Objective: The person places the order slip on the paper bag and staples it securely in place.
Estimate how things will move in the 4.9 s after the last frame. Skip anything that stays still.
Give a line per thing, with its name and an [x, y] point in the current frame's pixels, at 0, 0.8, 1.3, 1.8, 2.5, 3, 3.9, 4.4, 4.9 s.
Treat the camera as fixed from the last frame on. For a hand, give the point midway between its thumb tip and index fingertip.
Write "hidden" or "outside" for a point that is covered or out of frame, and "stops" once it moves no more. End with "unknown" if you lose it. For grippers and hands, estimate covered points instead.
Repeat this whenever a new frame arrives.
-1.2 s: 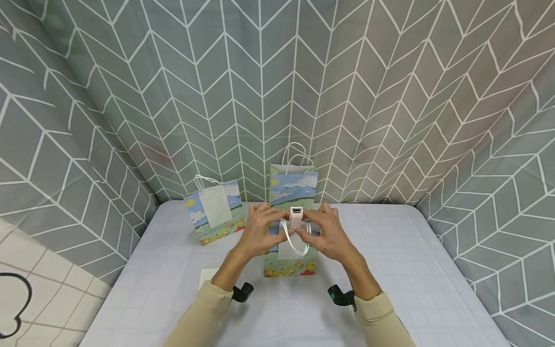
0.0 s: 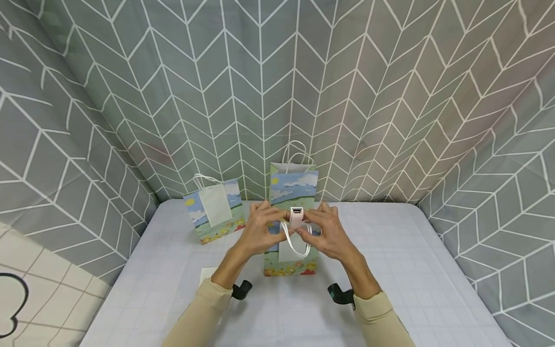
small pink stapler: [297, 218] [296, 217] [297, 216] [304, 211] [333, 207] [344, 221] [367, 254] [377, 259] [377, 260]
landscape-print paper bag with attached slip: [290, 250] [291, 249] [291, 249] [291, 249] [289, 247] [285, 247] [263, 241] [249, 237] [234, 231]
left hand: [292, 225] [291, 224] [290, 224] [283, 220] [266, 240] [261, 243] [239, 239] [223, 234] [209, 233]
right hand: [294, 226] [294, 224] [295, 223] [303, 218] [330, 215] [342, 227] [369, 258] [381, 261] [383, 260]

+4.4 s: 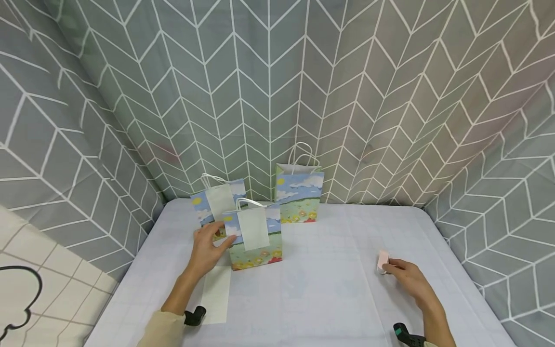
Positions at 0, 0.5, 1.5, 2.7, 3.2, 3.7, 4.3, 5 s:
landscape-print paper bag with attached slip: [254, 237] [240, 231] [228, 223] [223, 221] stops
left hand: [229, 234] [215, 232] [202, 224] [195, 224] [191, 241] [198, 265] [208, 277] [207, 279]
right hand: [386, 263] [388, 263] [393, 265] [395, 258] [376, 236] [342, 211] [324, 209] [318, 206]

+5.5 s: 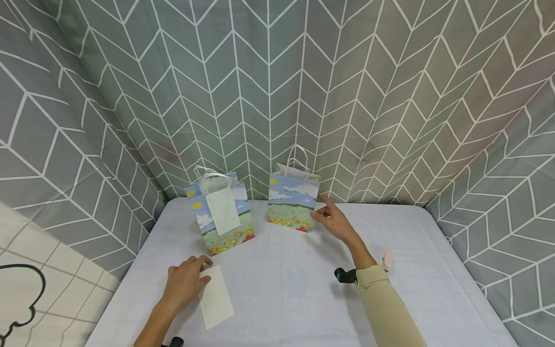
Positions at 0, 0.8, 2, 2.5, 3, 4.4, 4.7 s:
landscape-print paper bag: [292, 201] [288, 203] [289, 219] [289, 225] [285, 232] [280, 251] [280, 252]
white paper order slip: [215, 296] [218, 296] [232, 290] [252, 284] [271, 262] [279, 244] [279, 245]
left hand: [206, 275] [213, 273] [234, 264] [250, 262] [265, 257] [273, 230] [274, 231]
right hand: [313, 204] [308, 201] [311, 212] [311, 218] [308, 225] [304, 245] [302, 239]

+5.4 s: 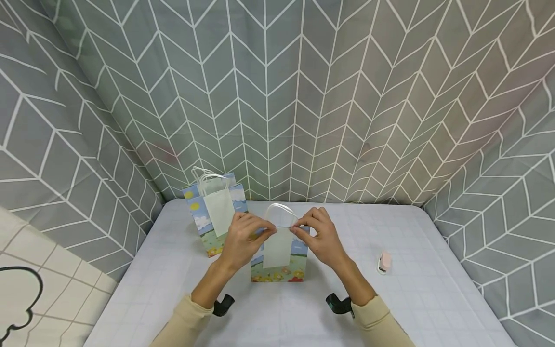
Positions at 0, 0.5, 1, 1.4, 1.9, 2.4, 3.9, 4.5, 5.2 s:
right hand: [290, 233] [291, 232] [292, 233] [292, 234] [295, 236] [314, 236] [385, 257] [384, 261] [384, 264]

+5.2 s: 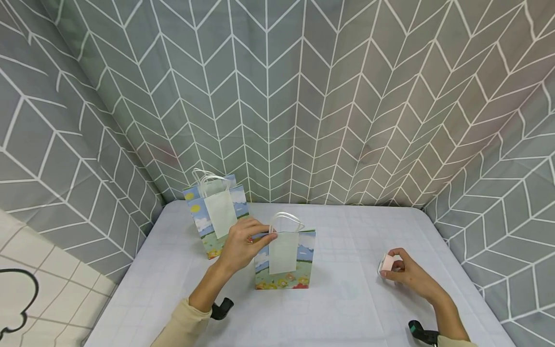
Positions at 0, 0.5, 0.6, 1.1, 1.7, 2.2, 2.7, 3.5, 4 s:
small pink stapler: [386, 264] [383, 264] [382, 261] [363, 243] [334, 215] [304, 210] [286, 221] [283, 226] [284, 229]
right hand: [386, 266] [382, 264] [380, 262] [360, 244] [332, 219] [302, 213] [282, 227] [278, 235] [278, 232]

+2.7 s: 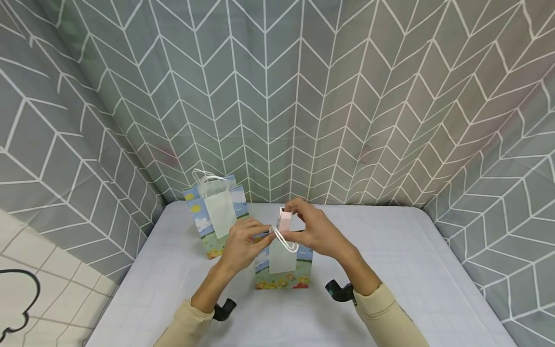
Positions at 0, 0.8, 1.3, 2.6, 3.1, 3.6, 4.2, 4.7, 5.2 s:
left hand: [273, 237] [271, 235] [273, 236] [272, 236] [274, 234] [278, 234] [284, 238] stops

